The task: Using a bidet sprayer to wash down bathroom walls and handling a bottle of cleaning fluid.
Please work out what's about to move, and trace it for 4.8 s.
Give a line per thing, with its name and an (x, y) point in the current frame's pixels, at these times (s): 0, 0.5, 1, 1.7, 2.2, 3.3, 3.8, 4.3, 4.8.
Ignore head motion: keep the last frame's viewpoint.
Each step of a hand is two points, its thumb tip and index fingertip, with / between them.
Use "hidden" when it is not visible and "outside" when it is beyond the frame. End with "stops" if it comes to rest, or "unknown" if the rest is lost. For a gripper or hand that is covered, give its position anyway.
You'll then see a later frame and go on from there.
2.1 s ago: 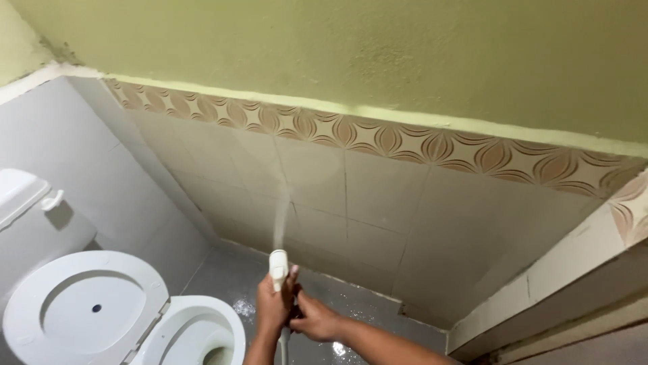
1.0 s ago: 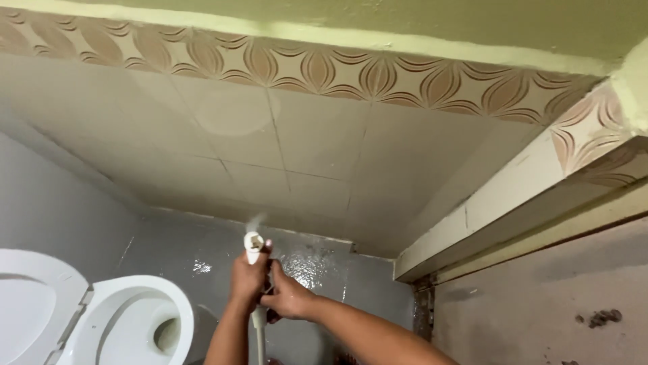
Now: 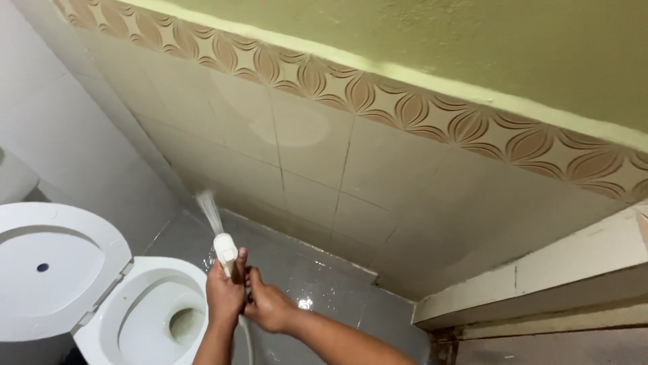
white bidet sprayer with hose: (227, 255) (208, 262) (166, 263) (279, 247) (363, 255) (184, 243) (155, 258) (43, 337) outside
left hand: (245, 250)/(245, 268) (225, 260)/(226, 277) (181, 254)/(185, 269) (290, 245)/(286, 261) (377, 256)/(367, 270) (203, 236)/(206, 246) (166, 255)/(182, 259) (59, 327)/(84, 320) outside
right hand: (242, 306)/(246, 274) (217, 311)/(224, 282) (182, 309)/(191, 282) (271, 287)/(283, 277) (346, 295)/(357, 286) (206, 286)/(205, 273) (171, 290)/(177, 265) (73, 362)/(70, 333) outside

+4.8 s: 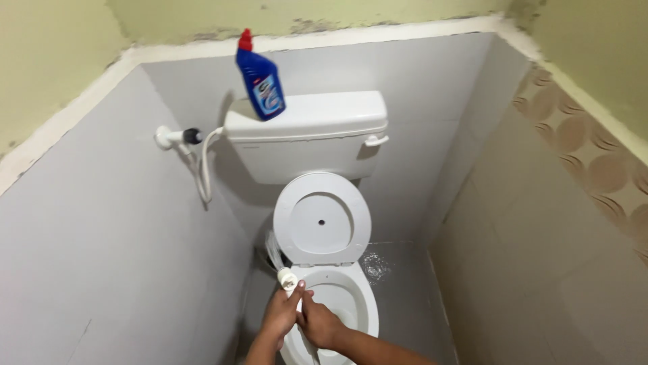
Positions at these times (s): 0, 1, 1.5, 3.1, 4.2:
white bidet sprayer with hose: (289, 284) (261, 295) (244, 274) (244, 286) (225, 324)
left hand: (302, 282)/(308, 292) (273, 292)/(277, 299) (260, 279)/(257, 266) (262, 292)/(251, 284) (241, 317)/(235, 324)
right hand: (296, 313)/(304, 298) (271, 327)/(277, 308) (251, 293)/(242, 278) (263, 346)/(258, 327) (245, 348)/(240, 319)

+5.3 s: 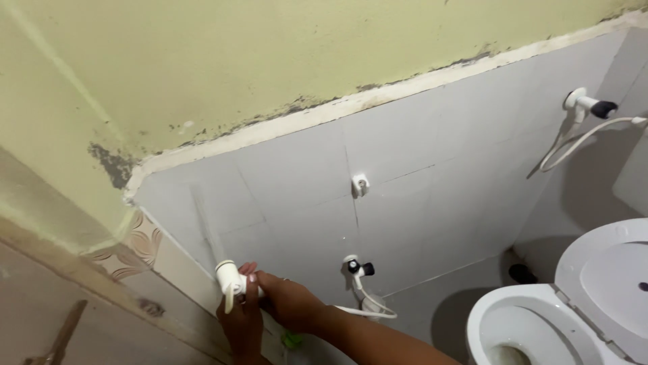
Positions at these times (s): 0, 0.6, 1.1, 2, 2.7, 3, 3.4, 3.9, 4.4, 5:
white bidet sprayer with hose: (234, 284) (300, 278) (279, 289) (424, 272) (547, 277) (532, 270) (573, 279) outside outside outside
left hand: (251, 275)/(249, 268) (310, 277)/(313, 284) (295, 291)/(298, 296) (434, 288)/(422, 285) (558, 285)/(540, 285) (544, 277)/(531, 283) (589, 290)/(569, 290) outside outside outside
right hand: (256, 286)/(248, 285) (314, 300)/(317, 284) (294, 307)/(293, 284) (439, 299)/(448, 280) (541, 293)/(538, 287) (530, 300)/(524, 284) (556, 300)/(569, 293) outside outside outside

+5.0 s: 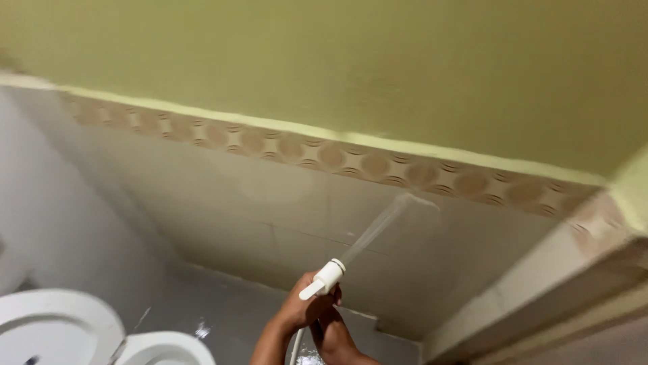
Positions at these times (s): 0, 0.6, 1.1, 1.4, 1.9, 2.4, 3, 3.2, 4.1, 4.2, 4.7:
white bidet sprayer with hose: (325, 280) (394, 281) (248, 259) (148, 282) (88, 303) (197, 266) (352, 271) (372, 267) (367, 307) (386, 318) (307, 299)
left hand: (331, 299)/(334, 292) (407, 303)/(408, 296) (267, 269)/(264, 268) (172, 288)/(165, 282) (122, 306)/(111, 298) (209, 282)/(209, 277) (359, 299)/(362, 290) (382, 291)/(383, 285) (372, 320)/(367, 312) (390, 330)/(385, 324) (318, 310)/(306, 302)
right hand: (311, 323)/(311, 310) (381, 324)/(381, 307) (252, 308)/(253, 286) (175, 329)/(166, 304) (131, 350)/(117, 324) (219, 310)/(206, 287) (339, 318)/(337, 306) (353, 312)/(355, 289) (344, 338)/(356, 321) (365, 351)/(374, 334) (303, 337)/(305, 319)

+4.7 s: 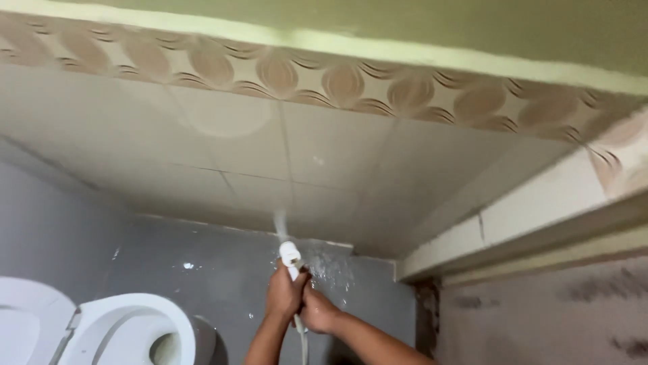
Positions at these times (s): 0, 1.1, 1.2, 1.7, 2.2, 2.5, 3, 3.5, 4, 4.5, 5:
white bidet sprayer with hose: (292, 261) (97, 287) (81, 301) outside outside (87, 317) outside outside outside outside outside
left hand: (305, 272)/(291, 264) (111, 280)/(104, 286) (97, 294)/(91, 299) outside outside (101, 305)/(101, 313) outside outside outside outside outside
right hand: (293, 301)/(292, 280) (122, 321)/(112, 284) (106, 335)/(99, 302) outside outside (129, 339)/(109, 305) outside outside outside outside outside

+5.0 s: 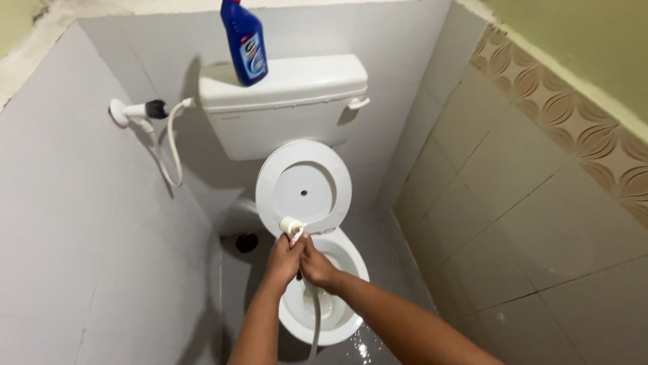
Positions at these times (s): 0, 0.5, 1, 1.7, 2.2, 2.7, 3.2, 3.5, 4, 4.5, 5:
white bidet sprayer with hose: (294, 229) (248, 240) (273, 237) (235, 191) (216, 195) (241, 186) (215, 187) (240, 191) (187, 199) (211, 199) (217, 198)
left hand: (305, 235)/(302, 244) (263, 244)/(256, 253) (286, 242)/(277, 251) (241, 205)/(224, 177) (228, 205)/(218, 195) (239, 203)/(234, 182) (222, 205)/(213, 190) (238, 209)/(235, 190) (200, 208)/(199, 201) (220, 208)/(219, 201) (225, 208)/(224, 202)
right hand: (295, 248)/(295, 240) (254, 262)/(246, 252) (278, 255)/(275, 257) (248, 206)/(226, 206) (223, 215)/(219, 208) (239, 214)/(237, 199) (222, 203)/(203, 206) (238, 214)/(231, 202) (188, 224)/(194, 210) (211, 223)/(222, 211) (218, 223)/(225, 204)

